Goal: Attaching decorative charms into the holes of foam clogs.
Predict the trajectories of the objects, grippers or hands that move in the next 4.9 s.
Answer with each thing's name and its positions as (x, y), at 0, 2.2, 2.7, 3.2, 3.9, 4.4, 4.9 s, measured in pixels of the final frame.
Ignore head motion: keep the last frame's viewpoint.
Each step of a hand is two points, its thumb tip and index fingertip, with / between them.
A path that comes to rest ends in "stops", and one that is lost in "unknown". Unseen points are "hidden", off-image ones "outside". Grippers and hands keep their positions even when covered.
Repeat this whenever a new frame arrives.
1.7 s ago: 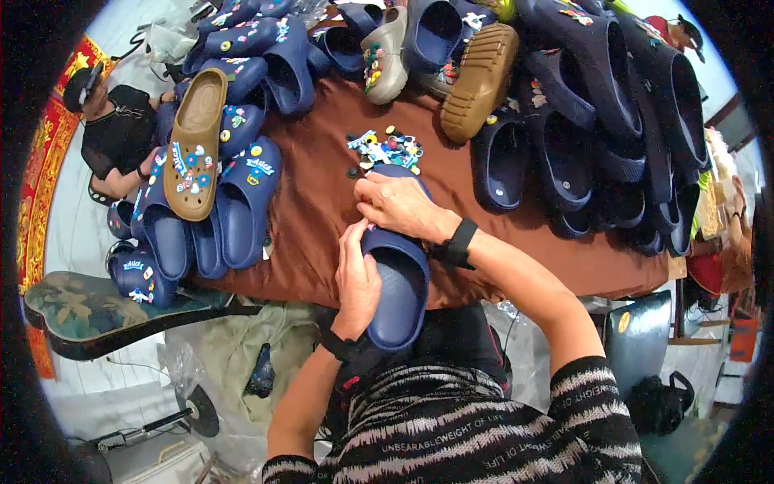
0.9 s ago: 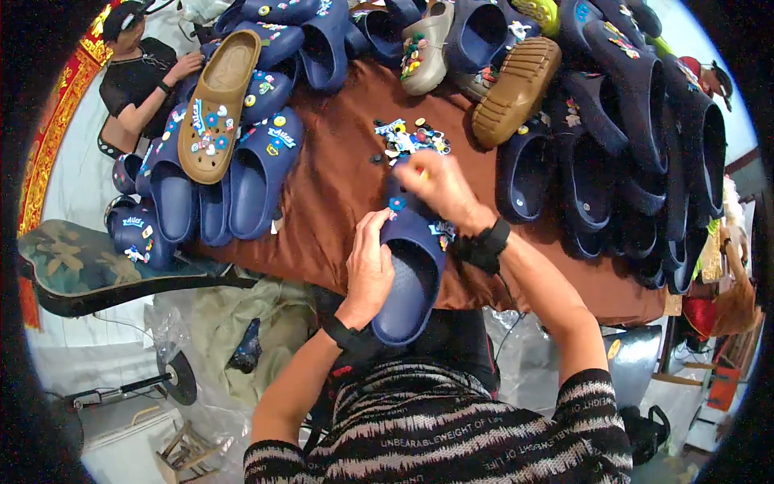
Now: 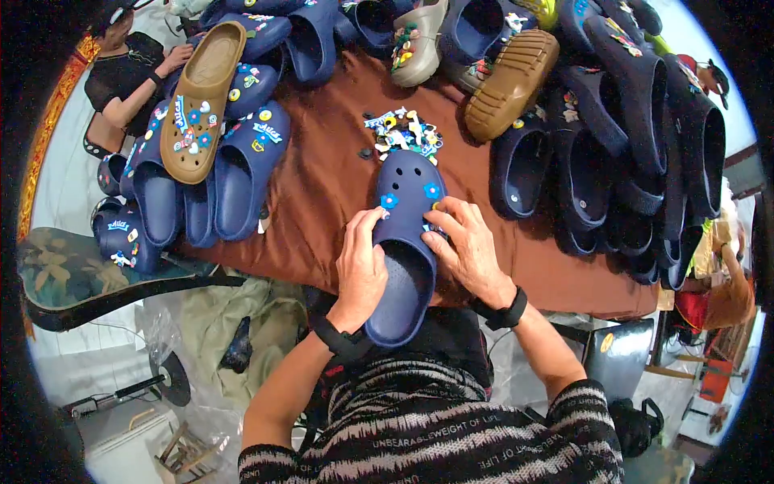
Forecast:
small pale figure charm: (428, 226) (435, 231) (438, 231) (434, 192) (427, 142) hidden hidden
right hand: (425, 239)/(428, 218) (429, 245)/(436, 232) (437, 239)/(441, 239) (441, 232)/(443, 232) (431, 155)/(430, 146) (432, 216)/(442, 210) (427, 162)/(427, 147)

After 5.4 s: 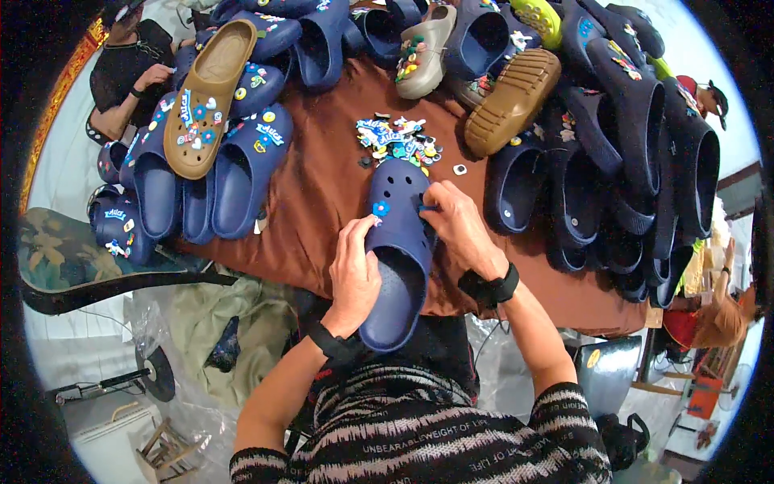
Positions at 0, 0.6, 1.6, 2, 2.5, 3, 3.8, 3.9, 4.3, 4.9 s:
navy blue foam clog: (395, 252) (393, 254) (398, 253) (394, 255) (365, 266) (366, 266) (380, 249) (382, 245) (382, 228) (383, 244)
blue flower charm: (381, 208) (376, 210) (420, 144) hidden hidden hidden hidden hidden hidden hidden
white cartoon animal charm: hidden hidden hidden hidden hidden hidden hidden hidden (417, 114) (412, 151)
left hand: (363, 254)/(371, 218) (367, 255)/(360, 216) (367, 254)/(367, 219) (365, 254)/(360, 217) (331, 266)/(324, 219) (332, 268)/(321, 220) (348, 250)/(357, 209) (350, 246)/(359, 204) (349, 228)/(356, 188) (368, 246)/(360, 204)
right hand: (426, 215)/(429, 199) (389, 199)/(382, 185) (420, 153)/(418, 139) (371, 211)/(371, 206) (336, 234)/(341, 229) (338, 239)/(338, 236) (423, 132)/(414, 118) (420, 132)/(412, 120) (424, 122)/(421, 115) (426, 156)/(425, 150)

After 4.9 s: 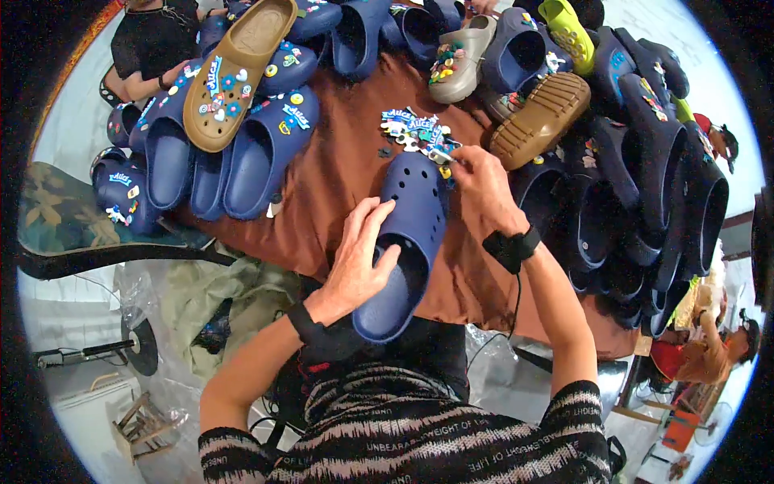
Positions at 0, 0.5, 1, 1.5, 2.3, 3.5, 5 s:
white cartoon animal charm: (440, 156) (415, 173) (413, 175) (414, 169) (414, 169) stops
small white square charm: (483, 179) (483, 179) (483, 179) (483, 179) (483, 179) (483, 179) (437, 190)
left hand: (388, 244)/(387, 202) (408, 232)/(407, 210) stops
right hand: (454, 163)/(453, 157) (436, 186)/(436, 183) (442, 198)/(434, 188) (430, 184)/(431, 175) (435, 186)/(439, 184) (435, 173)/(431, 158) (437, 201)/(440, 192)

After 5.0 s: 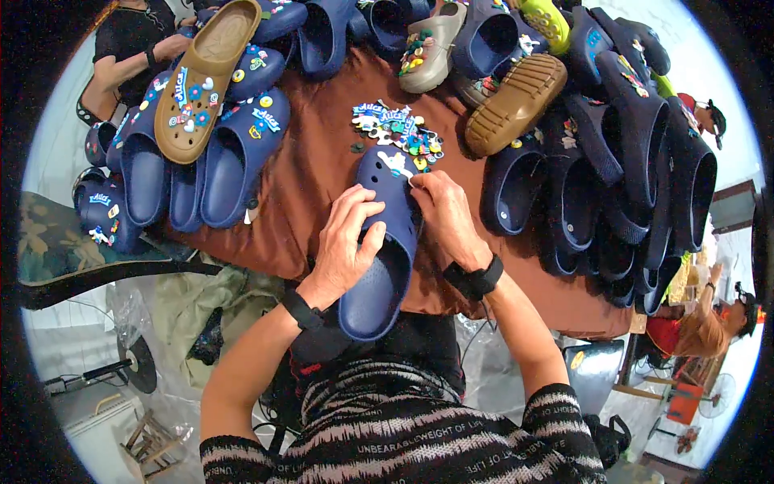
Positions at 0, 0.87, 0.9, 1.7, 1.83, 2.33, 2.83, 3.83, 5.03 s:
blue and white Alice lettering charm: hidden hidden hidden hidden (412, 120) (417, 123) (418, 201) (410, 208) (411, 204)
right hand: (414, 193)/(416, 184) (424, 205)/(409, 190) (424, 203)/(409, 188) (420, 135)/(419, 125) (417, 131)/(415, 112) (426, 124)/(431, 123) (423, 207)/(419, 207) (417, 205)/(429, 208) (435, 153)/(436, 144)

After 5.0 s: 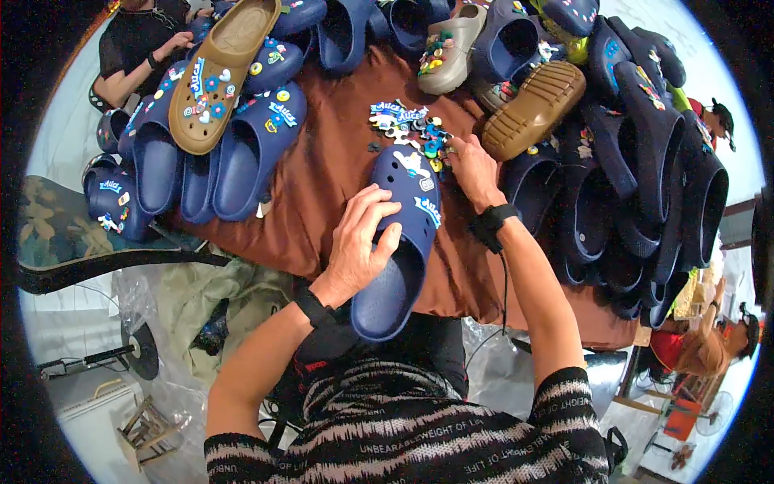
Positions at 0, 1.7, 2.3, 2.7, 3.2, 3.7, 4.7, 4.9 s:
yellow round smiley charm: (446, 143) (428, 219) (432, 213) (427, 218) (426, 217) (440, 219) (427, 219) (426, 220)
right hand: (451, 155)/(451, 146) (431, 224)/(436, 222) (435, 215)/(432, 221) (432, 221)/(430, 212) (425, 227)/(430, 214) (449, 222)/(439, 214) (429, 223)/(430, 218) (425, 224)/(429, 228)

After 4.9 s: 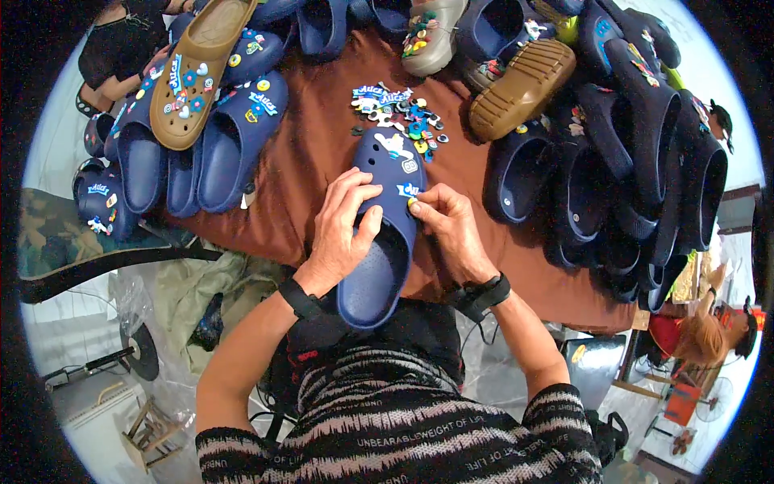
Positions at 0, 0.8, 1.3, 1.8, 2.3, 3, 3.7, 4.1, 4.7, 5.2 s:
small white rounded charm: hidden hidden hidden hidden hidden hidden hidden (439, 136) (428, 205) (411, 214)
right hand: (412, 207)/(416, 211) (425, 215)/(424, 202) (413, 209)/(415, 206) (419, 217)/(413, 201) (415, 210)/(419, 202) (423, 198)/(419, 190) (437, 177)/(431, 168) (445, 143)/(445, 133) (436, 199)/(427, 200) (416, 210)/(417, 216)

